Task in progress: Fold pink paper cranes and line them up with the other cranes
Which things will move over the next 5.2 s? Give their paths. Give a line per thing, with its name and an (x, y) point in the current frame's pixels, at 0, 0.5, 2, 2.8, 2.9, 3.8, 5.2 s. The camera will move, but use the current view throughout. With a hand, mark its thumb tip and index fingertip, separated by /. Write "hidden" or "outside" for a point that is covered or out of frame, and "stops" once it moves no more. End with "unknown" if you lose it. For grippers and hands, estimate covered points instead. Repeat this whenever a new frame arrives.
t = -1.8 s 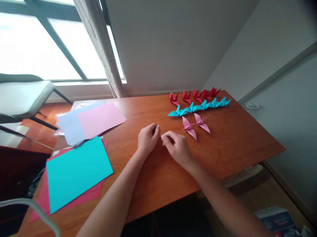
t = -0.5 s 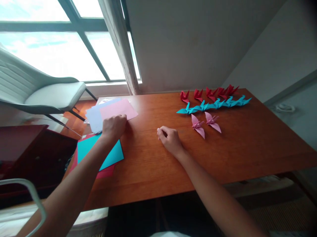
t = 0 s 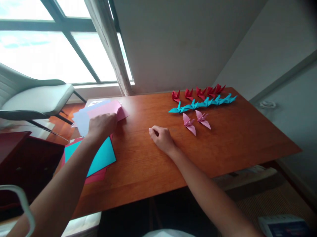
pink square paper sheet: (106, 111) (106, 111) (152, 139) (149, 151) (150, 151) (159, 149) (155, 148)
left hand: (115, 119)/(114, 121) (115, 118)/(111, 119) (141, 143)/(139, 150) (135, 167)/(141, 163) (135, 166)/(141, 162) (173, 180)/(171, 158) (175, 177)/(172, 155)
right hand: (149, 129)/(152, 137) (148, 130)/(152, 138) (167, 131)/(167, 125) (172, 164)/(169, 166) (173, 163)/(170, 164) (177, 143)/(174, 144) (169, 143)/(169, 146)

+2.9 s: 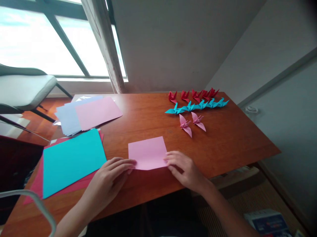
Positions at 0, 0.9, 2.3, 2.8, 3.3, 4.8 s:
pink square paper sheet: (148, 154) (157, 151) (152, 150) (153, 148) (159, 151) (158, 142)
left hand: (130, 170)/(136, 166) (170, 183)/(167, 161) (172, 180)/(168, 157) (170, 178)/(168, 157) (155, 159)/(153, 140) (140, 144)/(138, 130)
right hand: (170, 166)/(167, 167) (174, 145)/(171, 145) (166, 145)/(166, 148) (166, 147)/(167, 147) (173, 149)/(171, 151) (179, 133)/(179, 129)

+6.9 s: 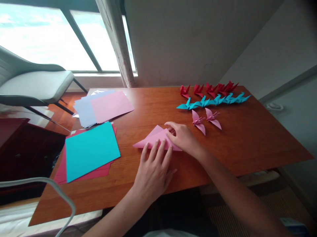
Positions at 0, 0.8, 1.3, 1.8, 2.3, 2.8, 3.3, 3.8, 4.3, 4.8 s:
pink square paper sheet: (158, 139) (156, 141) (162, 141) (162, 142) (164, 145) stops
left hand: (173, 167)/(171, 146) (177, 169)/(168, 146) (163, 141)/(159, 125) (163, 133)/(161, 137) (161, 133)/(160, 138) stops
right hand: (167, 133)/(163, 126) (159, 131)/(160, 133) (163, 134)/(162, 132) (164, 131)/(165, 133) (165, 134)/(167, 137) stops

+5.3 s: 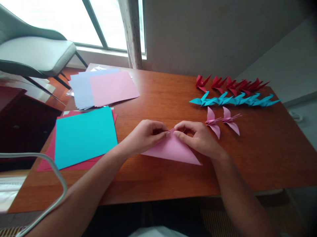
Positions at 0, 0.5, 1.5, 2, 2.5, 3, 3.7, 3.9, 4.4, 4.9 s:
pink square paper sheet: (170, 149) (174, 145) (169, 142) (169, 141) (172, 143) (170, 154) stops
left hand: (171, 134)/(169, 140) (175, 138)/(173, 130) (180, 168)/(184, 150) (177, 166)/(184, 153) (174, 160)/(180, 144) (171, 139)/(167, 145) stops

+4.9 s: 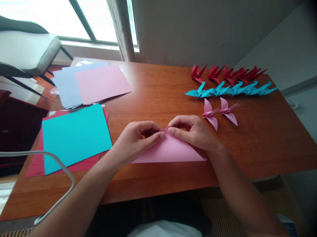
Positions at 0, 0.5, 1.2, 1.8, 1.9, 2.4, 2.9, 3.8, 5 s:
pink square paper sheet: (168, 149) (168, 149) (172, 145) (170, 144) (169, 144) (165, 145) stops
left hand: (167, 136)/(164, 139) (167, 136)/(164, 140) (165, 136)/(163, 140) (162, 134)/(160, 139) (160, 135)/(159, 138) (155, 134)/(155, 139) (155, 131)/(153, 138) (158, 133)/(163, 135) (161, 138)/(164, 135)

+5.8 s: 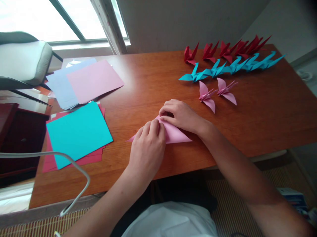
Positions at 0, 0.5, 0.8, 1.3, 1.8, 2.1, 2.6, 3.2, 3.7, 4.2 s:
left hand: (158, 136)/(162, 126) (158, 135)/(160, 130) (154, 140)/(157, 132) (162, 146)/(160, 138) (157, 142)/(162, 136) (158, 138)/(163, 133) (158, 138)/(161, 136) (154, 140)/(157, 140) (148, 147)/(154, 143) (173, 153)/(166, 132)

